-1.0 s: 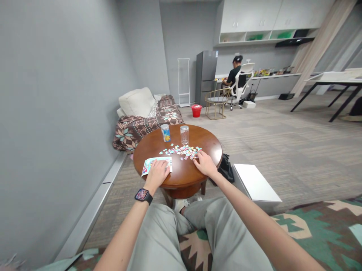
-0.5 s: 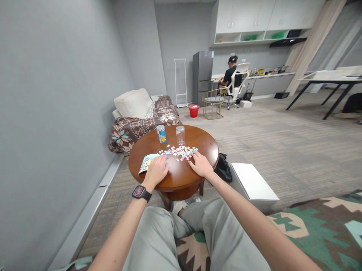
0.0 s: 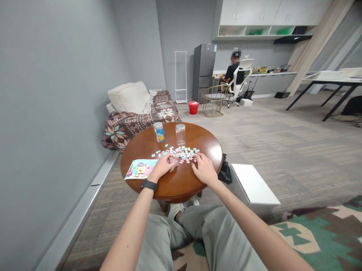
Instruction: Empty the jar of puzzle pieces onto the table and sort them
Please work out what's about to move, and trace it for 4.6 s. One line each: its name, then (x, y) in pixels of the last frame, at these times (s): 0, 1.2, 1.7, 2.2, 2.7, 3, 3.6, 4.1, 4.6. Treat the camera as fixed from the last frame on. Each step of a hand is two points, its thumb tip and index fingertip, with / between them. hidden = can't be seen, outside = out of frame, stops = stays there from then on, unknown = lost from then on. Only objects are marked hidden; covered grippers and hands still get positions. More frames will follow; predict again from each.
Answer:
small pale puzzle piece: hidden hidden (174, 161) (180, 163) (180, 164) (178, 165) (179, 165) (180, 168) (182, 168)
left hand: (177, 162)/(176, 161) (173, 159)/(173, 157) (168, 153)/(167, 153) (177, 162)/(175, 162) (179, 164)/(176, 164) (178, 162)/(177, 163) (178, 163)/(176, 161) (178, 166)/(178, 166) (182, 169)/(178, 166)
right hand: (193, 164)/(192, 157) (179, 154)/(181, 153) (179, 154)/(179, 156) (183, 163)/(181, 166) (182, 166)/(180, 165) (181, 165)/(179, 166) (181, 164)/(180, 166) (182, 164)/(179, 165) (189, 162)/(185, 159)

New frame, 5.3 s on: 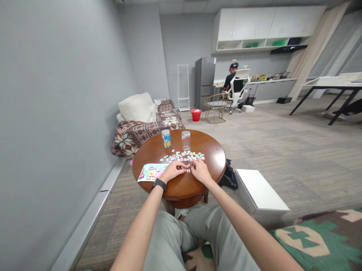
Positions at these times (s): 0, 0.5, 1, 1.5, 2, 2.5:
left hand: (187, 171)/(188, 170) (189, 170)/(187, 170) (185, 168)/(187, 167) (188, 168)/(187, 167) (175, 157)/(174, 159) (176, 158)/(176, 160)
right hand: (193, 166)/(189, 164) (199, 166)/(195, 160) (203, 166)/(198, 160) (198, 165)/(194, 160) stops

